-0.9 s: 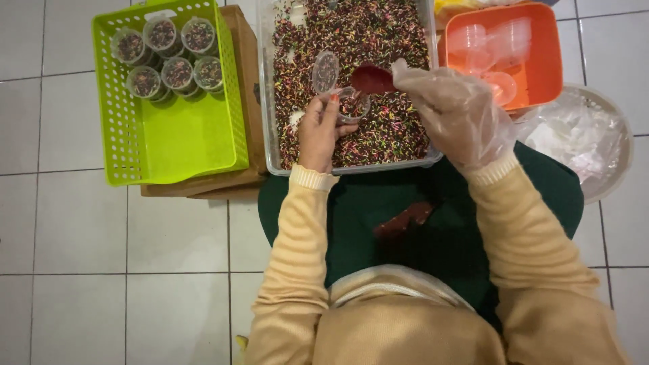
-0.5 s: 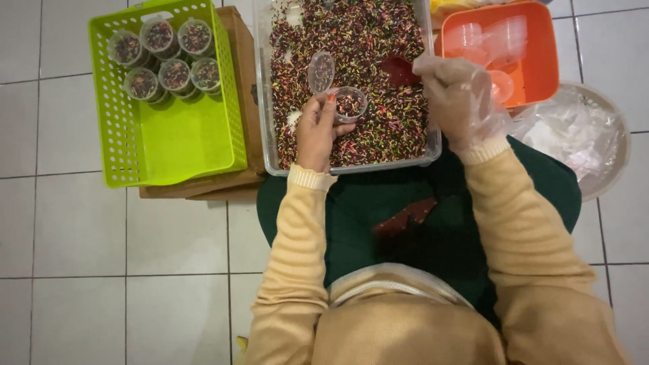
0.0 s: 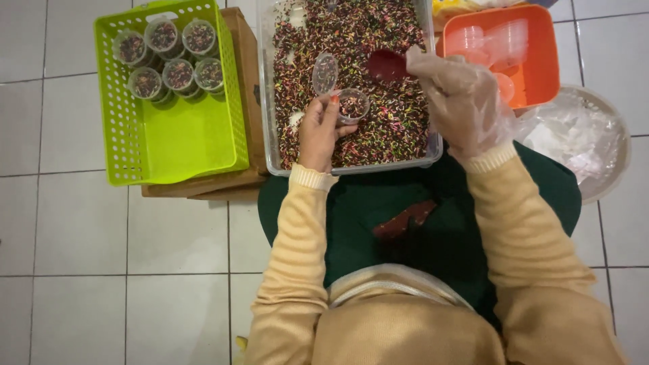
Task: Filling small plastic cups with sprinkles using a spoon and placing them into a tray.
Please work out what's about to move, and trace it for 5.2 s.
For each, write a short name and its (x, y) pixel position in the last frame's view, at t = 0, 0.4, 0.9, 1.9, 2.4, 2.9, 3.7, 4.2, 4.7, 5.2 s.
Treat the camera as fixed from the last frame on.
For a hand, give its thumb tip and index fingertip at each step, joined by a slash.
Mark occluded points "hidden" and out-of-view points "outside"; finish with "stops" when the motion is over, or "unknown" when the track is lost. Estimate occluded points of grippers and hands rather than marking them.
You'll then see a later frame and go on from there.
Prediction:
small clear plastic cup with hinged lid: (351, 105) (350, 105) (352, 106) (344, 98) (336, 89) (342, 97) (336, 87) (345, 94) stops
dark red plastic spoon: (389, 66) (402, 65) (398, 63) (393, 65) (386, 55) (393, 62) (389, 76) (367, 63) (389, 77) (377, 62)
left hand: (335, 103)/(340, 95) (335, 103)/(340, 96) (335, 103)/(339, 95) (326, 102)/(332, 88) (319, 95)/(320, 81) (333, 104)/(329, 82) (332, 98)/(324, 76) (338, 105)/(332, 80) stops
right hand: (418, 64)/(412, 70) (429, 60)/(416, 64) (424, 62)/(417, 64) (423, 66)/(414, 63) (408, 54)/(403, 55) (427, 60)/(411, 61) (426, 72)/(408, 69) (401, 74)/(396, 69) (422, 70)/(408, 72) (409, 69)/(402, 64)

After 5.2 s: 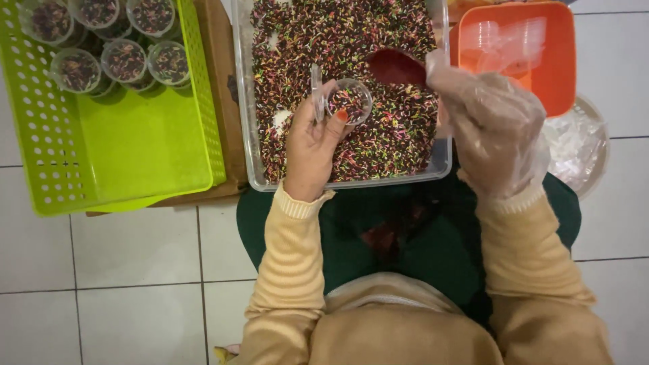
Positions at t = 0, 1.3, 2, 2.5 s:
dark red plastic spoon: (399, 69) (406, 85) (410, 84) (390, 87)
right hand: (438, 82)/(431, 76) (451, 84)/(431, 79) (440, 82)/(431, 80) (450, 92)/(433, 91)

